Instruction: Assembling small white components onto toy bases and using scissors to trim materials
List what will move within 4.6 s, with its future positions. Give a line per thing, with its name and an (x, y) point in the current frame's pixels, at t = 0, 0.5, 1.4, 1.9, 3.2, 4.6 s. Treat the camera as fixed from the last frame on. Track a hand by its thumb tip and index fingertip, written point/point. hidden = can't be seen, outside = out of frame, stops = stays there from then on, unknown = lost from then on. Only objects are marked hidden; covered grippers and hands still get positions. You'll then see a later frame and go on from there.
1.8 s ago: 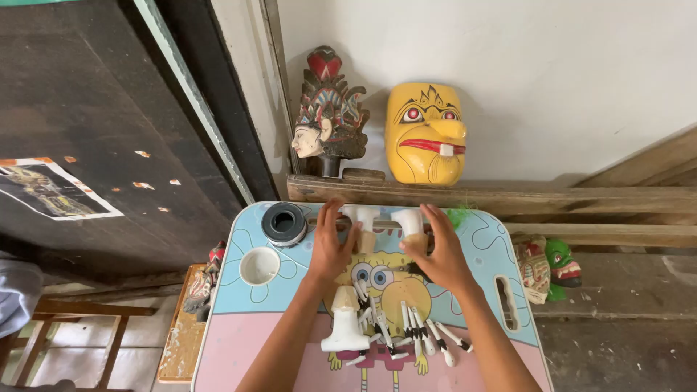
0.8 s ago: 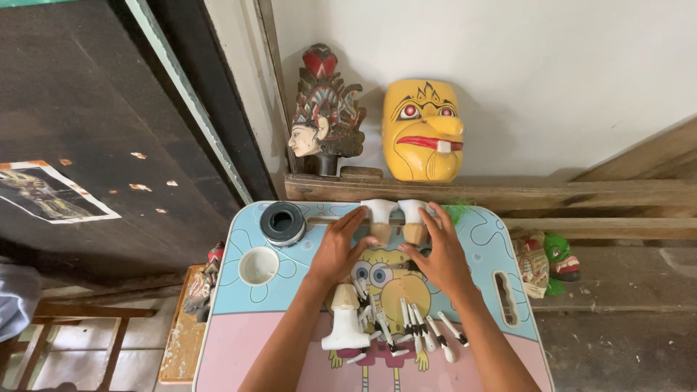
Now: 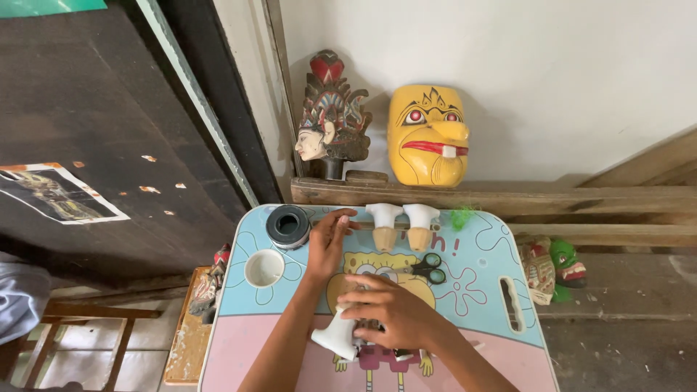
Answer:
white wooden puppet torso: (339, 330) (350, 283) (352, 228) (352, 226) (353, 216) (352, 215)
left hand: (345, 218)/(355, 214) (342, 219)/(355, 218) (353, 217)/(331, 200) (362, 250)/(351, 203) (381, 243)/(363, 209) (368, 237)/(371, 231)
right hand: (354, 332)/(342, 318) (363, 290)/(353, 264) (440, 234)/(437, 222) (441, 232)/(441, 225) (417, 251)/(425, 223) (424, 242)/(426, 224)

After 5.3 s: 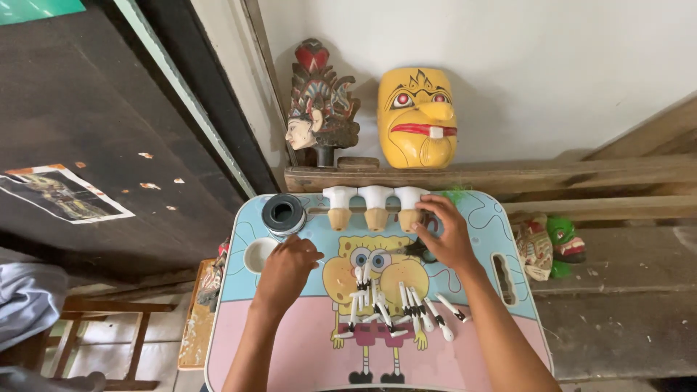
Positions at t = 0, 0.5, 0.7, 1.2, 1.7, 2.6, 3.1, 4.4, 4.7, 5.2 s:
dark spool of string: (283, 215) (283, 215) (283, 215) (283, 215) (283, 215) (289, 223) (300, 232) (289, 226) (284, 225) (271, 223)
left hand: (314, 264)/(319, 263) (319, 261)/(323, 263) (319, 253)/(322, 256) (322, 260)/(319, 264) (314, 261)/(316, 265) (337, 258)/(340, 265) (375, 254)/(373, 256) (337, 232)/(335, 228) (336, 232)/(332, 226) (332, 231)/(328, 224)
right hand: (414, 223)/(416, 205) (412, 227)/(412, 210) (410, 225)/(409, 214) (407, 228)/(404, 219) (409, 229)/(404, 221) (402, 232)/(396, 224) (380, 255)/(379, 240) (389, 245)/(386, 246) stops

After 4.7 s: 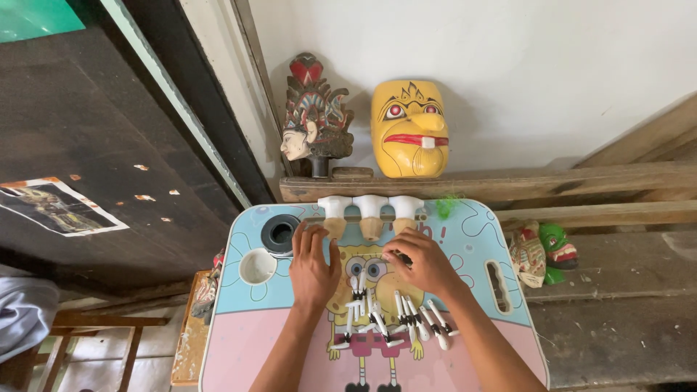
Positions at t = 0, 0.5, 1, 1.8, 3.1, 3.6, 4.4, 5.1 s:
dark spool of string: (280, 235) (267, 233) (266, 245) stops
thin white string: (362, 254) (364, 251) (372, 246) (376, 243) (380, 234) stops
left hand: (332, 242)/(328, 236) (328, 241)/(324, 233) (351, 252)/(341, 248) (341, 242)/(341, 243) stops
right hand: (386, 254)/(383, 254) (387, 253)/(386, 253) (400, 244)/(399, 245) (412, 237)/(410, 238) (418, 234)/(416, 232) stops

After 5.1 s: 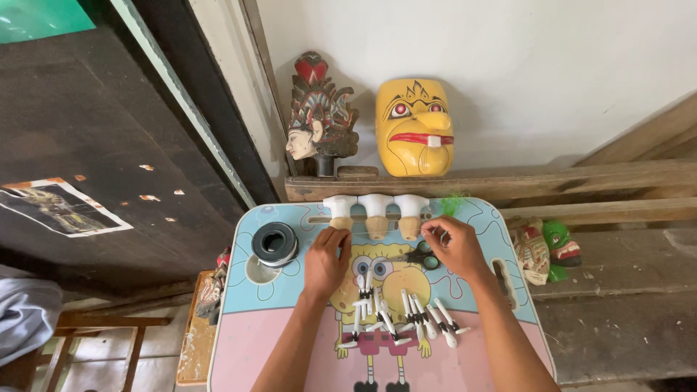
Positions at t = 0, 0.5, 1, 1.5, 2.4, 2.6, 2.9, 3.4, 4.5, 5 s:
black-handled scissors: (416, 257) (416, 256) (413, 260) (388, 262) (370, 261) stops
thin white string: (387, 232) (373, 233) hidden hidden hidden hidden hidden hidden (365, 230) hidden
right hand: (426, 232)/(422, 228) (437, 261)/(429, 252) (428, 269)/(417, 253) (392, 281)/(385, 262) (363, 266)/(364, 273) (363, 266)/(363, 271) (361, 265)/(363, 271) (361, 264)/(364, 271) (365, 267)/(363, 268) (365, 270)/(361, 269)

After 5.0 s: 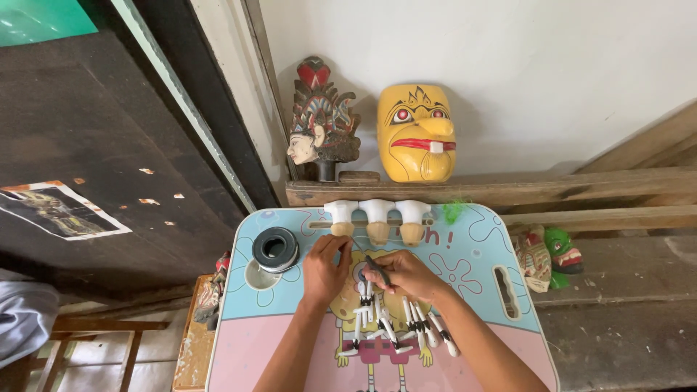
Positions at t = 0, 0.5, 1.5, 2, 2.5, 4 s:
dark spool of string: (274, 249) (274, 249) (274, 249) (274, 249) (274, 249) (289, 256)
black-handled scissors: (374, 266) (375, 266) (376, 267) (378, 266) (407, 240) (408, 249)
thin white string: hidden hidden (369, 237) (373, 239) (377, 242) (386, 252)
left hand: (349, 241)/(349, 242) (349, 242)/(349, 243) (348, 242)/(349, 242) (345, 243)/(345, 242) (353, 245)/(354, 244) (363, 259)/(370, 258)
right hand: (366, 278)/(362, 276) (369, 277)/(362, 273) (369, 279)/(361, 274) (370, 278)/(364, 271) (404, 249)/(403, 233) (396, 260)/(400, 247)

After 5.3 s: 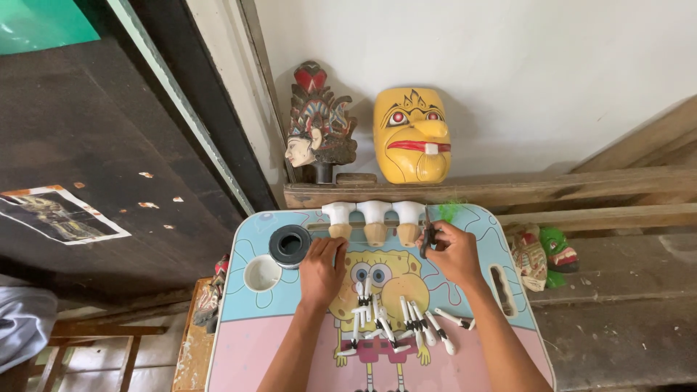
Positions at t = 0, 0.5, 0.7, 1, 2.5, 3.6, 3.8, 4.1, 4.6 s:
black-handled scissors: (428, 234) (428, 233) (428, 232) (429, 233) (373, 269) stops
thin white string: (382, 242) (382, 241) (382, 241) (382, 242) (362, 241) stops
right hand: (418, 242)/(423, 236) (418, 240)/(423, 234) (417, 241)/(423, 233) (418, 242)/(423, 231) (364, 276)/(366, 291) (357, 280)/(365, 289) stops

